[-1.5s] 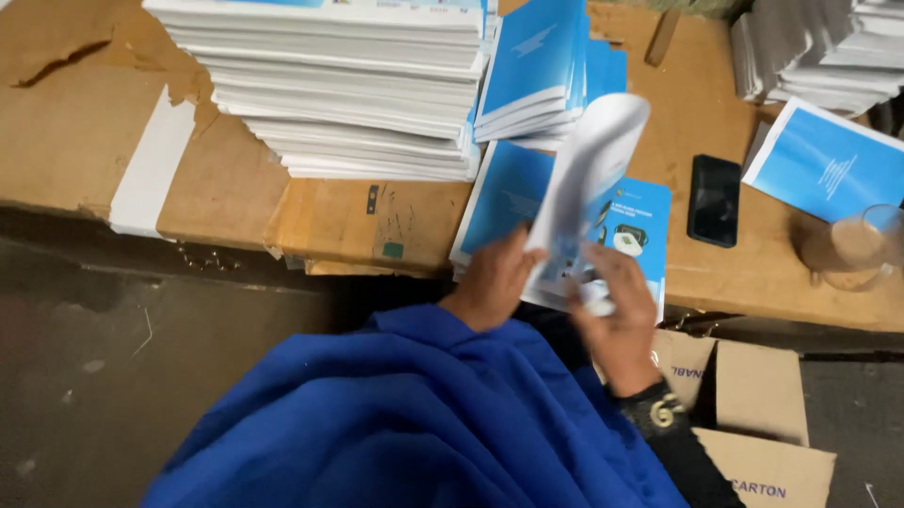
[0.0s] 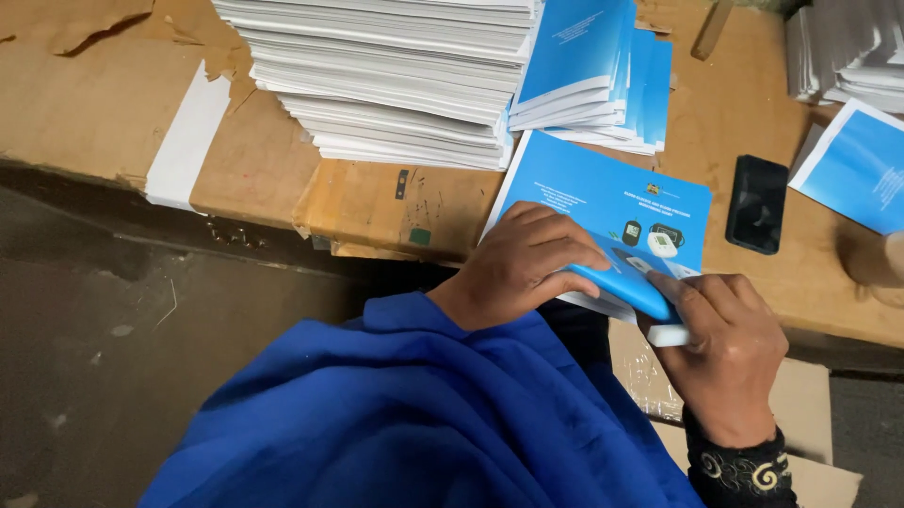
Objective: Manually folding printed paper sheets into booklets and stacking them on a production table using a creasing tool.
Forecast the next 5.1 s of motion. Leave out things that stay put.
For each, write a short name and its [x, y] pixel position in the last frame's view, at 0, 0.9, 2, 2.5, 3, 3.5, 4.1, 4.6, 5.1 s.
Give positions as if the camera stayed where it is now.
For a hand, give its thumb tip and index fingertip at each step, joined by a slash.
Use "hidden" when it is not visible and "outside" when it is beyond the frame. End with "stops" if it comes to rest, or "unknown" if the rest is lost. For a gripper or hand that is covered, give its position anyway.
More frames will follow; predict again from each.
white creasing tool: [670, 336] [737, 284] [627, 187] [636, 242] [627, 241] [581, 151] [676, 246] [724, 223] [654, 62]
blue and white booklet sheets: [621, 279] [622, 284] [574, 228] [570, 225] [562, 222] [569, 219] [572, 228] [605, 178] [580, 31]
left hand: [602, 286]/[604, 267] [542, 229]/[548, 213] [590, 242]/[570, 193] [592, 252]/[578, 188] [588, 248]/[580, 183] [591, 241]/[580, 176] [591, 250]/[578, 186] [546, 239]/[532, 177] [500, 242]/[498, 197]
right hand: [659, 297]/[655, 274] [666, 271]/[679, 262] [593, 199]/[621, 182] [636, 253]/[631, 235] [639, 243]/[630, 236] [582, 151]/[585, 150] [683, 256]/[675, 238] [664, 233]/[686, 236] [625, 68]/[646, 69]

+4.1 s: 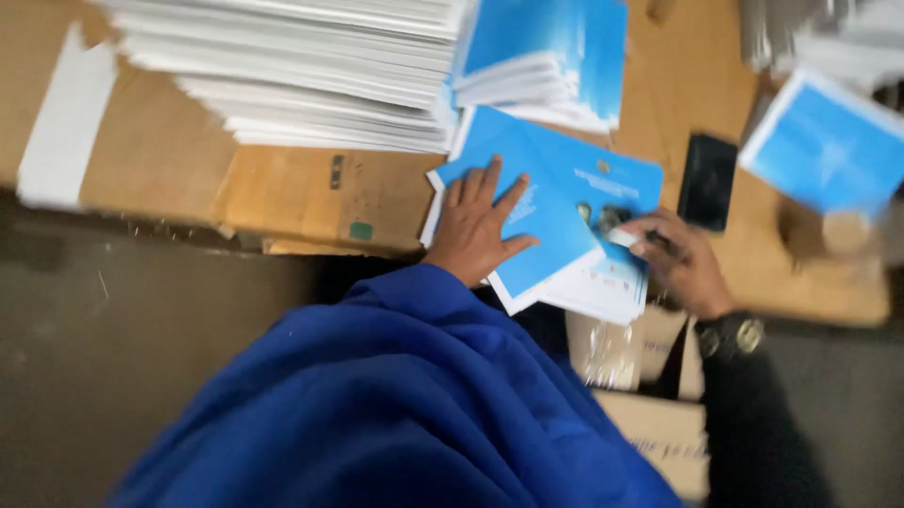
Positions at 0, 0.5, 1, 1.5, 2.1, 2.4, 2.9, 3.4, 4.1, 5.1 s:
white creasing tool: [624, 237] [669, 223] [603, 38] [675, 316] [684, 311] [656, 312] [646, 329] [643, 329] [634, 329] [657, 313]
blue and white booklet sheets: [520, 219] [547, 173] outside [525, 47] stops
blue and white booklet sheets: [586, 198] [586, 198] [586, 198] [586, 198] [586, 198] [559, 208] [558, 211] [557, 208] [553, 206] [548, 204]
left hand: [539, 244]/[525, 176] [488, 240]/[469, 175] [436, 247]/[432, 199] [602, 258]/[614, 234] [615, 238]/[620, 232] [630, 241]/[614, 229] [653, 251]/[616, 229] [650, 244]/[619, 228] [646, 243]/[620, 228] [638, 235]/[613, 217]
right hand: [631, 248]/[623, 229] [610, 232]/[631, 235] [572, 44]/[594, 46] [638, 310]/[647, 301] [656, 295]/[658, 314] [631, 305]/[643, 310] [614, 315]/[623, 316] [613, 316]/[625, 316] [611, 318]/[620, 314] [633, 304]/[650, 316]

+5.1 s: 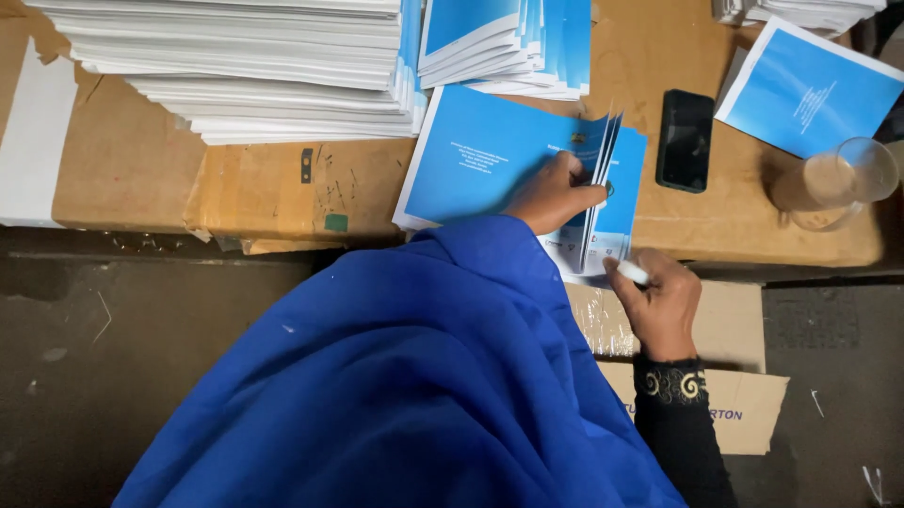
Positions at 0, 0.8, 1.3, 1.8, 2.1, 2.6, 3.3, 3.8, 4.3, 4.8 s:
white creasing tool: [633, 272] [803, 209] [723, 213] [664, 210] [599, 235] [586, 291] [576, 302] [568, 320] [603, 282] [614, 160]
blue and white booklet sheets: [516, 172] [631, 150] [590, 154] [582, 135] [587, 109] [516, 163] [533, 228] [532, 253] [526, 269] [527, 193]
left hand: [606, 194]/[583, 179] [447, 157]/[439, 112] [461, 139]/[448, 90] [454, 145]/[433, 121] [478, 180]/[469, 159] [472, 188]/[467, 147] [484, 292]/[481, 235] [486, 249]/[470, 251] [453, 224]/[442, 208] [425, 140]/[433, 150]
right hand: [608, 265]/[626, 275] [721, 172]/[760, 182] [663, 200]/[686, 201] [630, 202]/[641, 199] [576, 227]/[591, 214] [558, 261]/[538, 228] [554, 259]/[555, 229] [535, 275]/[543, 245] [538, 270]/[560, 276] [549, 180]/[575, 156]

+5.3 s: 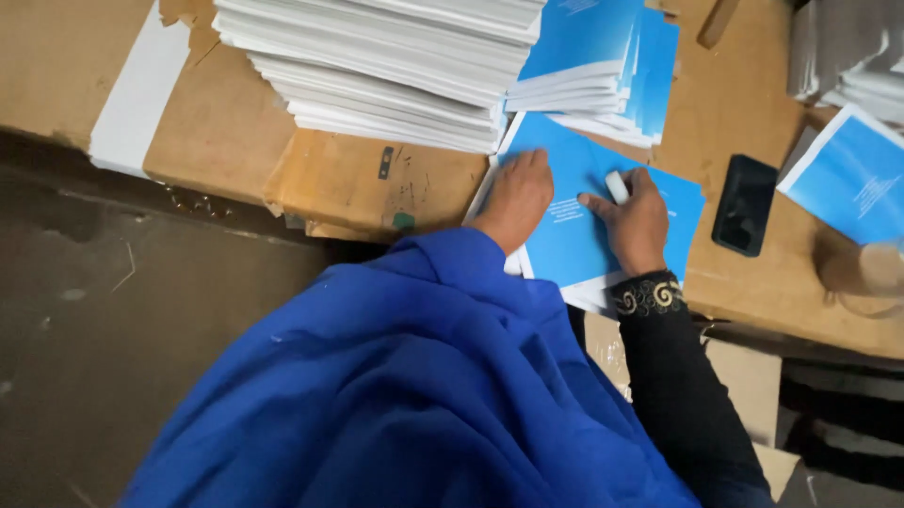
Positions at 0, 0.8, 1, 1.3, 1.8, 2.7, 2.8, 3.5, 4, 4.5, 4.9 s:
white creasing tool: [617, 188] [614, 257] [605, 199] [584, 144] [641, 277] [798, 127] [740, 46] [699, 330] [717, 333] [667, 331] [662, 338]
blue and white booklet sheets: [568, 212] [560, 204] [563, 202] [563, 200] [569, 209] outside outside [589, 45] stops
blue and white booklet sheets: [671, 212] [671, 212] [671, 212] [671, 212] [671, 212] [671, 212] [671, 212] [671, 212] [671, 212] [631, 219] [630, 220]
left hand: [542, 175]/[540, 184] [580, 245]/[569, 173] [579, 244]/[571, 173] [580, 242]/[569, 168] [583, 244]/[573, 175] [493, 223]/[484, 167] [486, 232]/[479, 180] [618, 264]/[635, 240] [633, 253]/[645, 245] [686, 253]/[651, 230] [688, 258]/[651, 231]
right hand: [580, 194]/[619, 184] [620, 264]/[617, 255] [608, 197]/[607, 197] [586, 145]/[591, 143] [645, 279]/[639, 266] [730, 103]/[759, 102] [690, 37]/[713, 48] [661, 320]/[673, 312] [680, 310]/[681, 316] [635, 312]/[649, 317] [638, 317]/[647, 326]

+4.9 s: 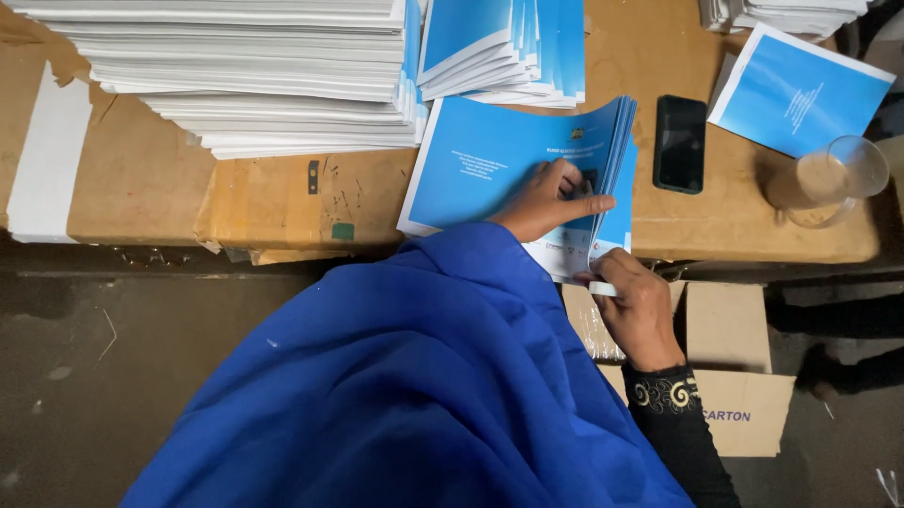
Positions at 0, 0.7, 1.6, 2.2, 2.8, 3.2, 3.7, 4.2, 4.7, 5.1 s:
white creasing tool: [603, 289] [609, 215] [702, 205] [634, 220] [521, 262] [566, 270] [583, 282] [581, 293] [576, 290] [564, 304]
blue and white booklet sheets: [520, 176] [521, 177] [560, 168] [566, 135] [519, 161] [527, 221] [544, 227] [536, 234] [535, 240] [523, 263]
left hand: [611, 204]/[579, 185] [589, 207]/[577, 187] [451, 150]/[445, 116] [441, 159]/[430, 148] [461, 195]/[440, 160] [478, 213]/[473, 181] [492, 288]/[496, 227] [502, 274]/[500, 258] [498, 265]/[495, 268] [493, 256]/[491, 254]
right hand: [576, 274]/[587, 281] [605, 207]/[592, 187] [637, 200]/[651, 192] [608, 209]/[625, 204] [509, 265]/[490, 209] [546, 258]/[532, 222] [568, 243]/[564, 225] [573, 260]/[565, 242] [560, 258]/[560, 246] [519, 277]/[540, 248]

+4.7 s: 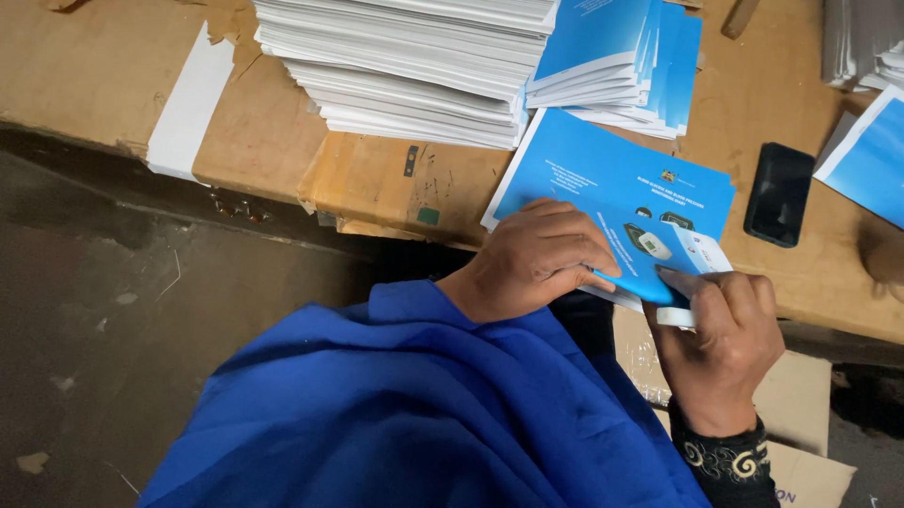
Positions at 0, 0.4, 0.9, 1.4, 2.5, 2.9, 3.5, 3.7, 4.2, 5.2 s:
white creasing tool: [675, 317] [671, 327] [670, 331] [671, 330] [652, 172] [645, 171] [642, 232] [637, 256] [607, 129] [667, 255]
blue and white booklet sheets: [643, 261] [631, 280] [621, 293] [620, 296] [590, 205] [589, 203] [584, 204] [583, 203] [587, 201] [585, 210]
left hand: [616, 275]/[615, 277] [616, 266]/[616, 263] [617, 267]/[622, 253] [616, 267]/[615, 266] [548, 145]/[542, 156] [565, 180]/[569, 185] [609, 238]/[595, 166] stops
right hand: [661, 284]/[667, 271] [626, 292]/[655, 268] [643, 319]/[651, 276] [651, 334]/[644, 293] [609, 176]/[642, 179] [604, 177]/[650, 166] [654, 238]/[645, 232] [658, 258]/[640, 250] [618, 133]/[618, 129] [634, 265]/[657, 258]

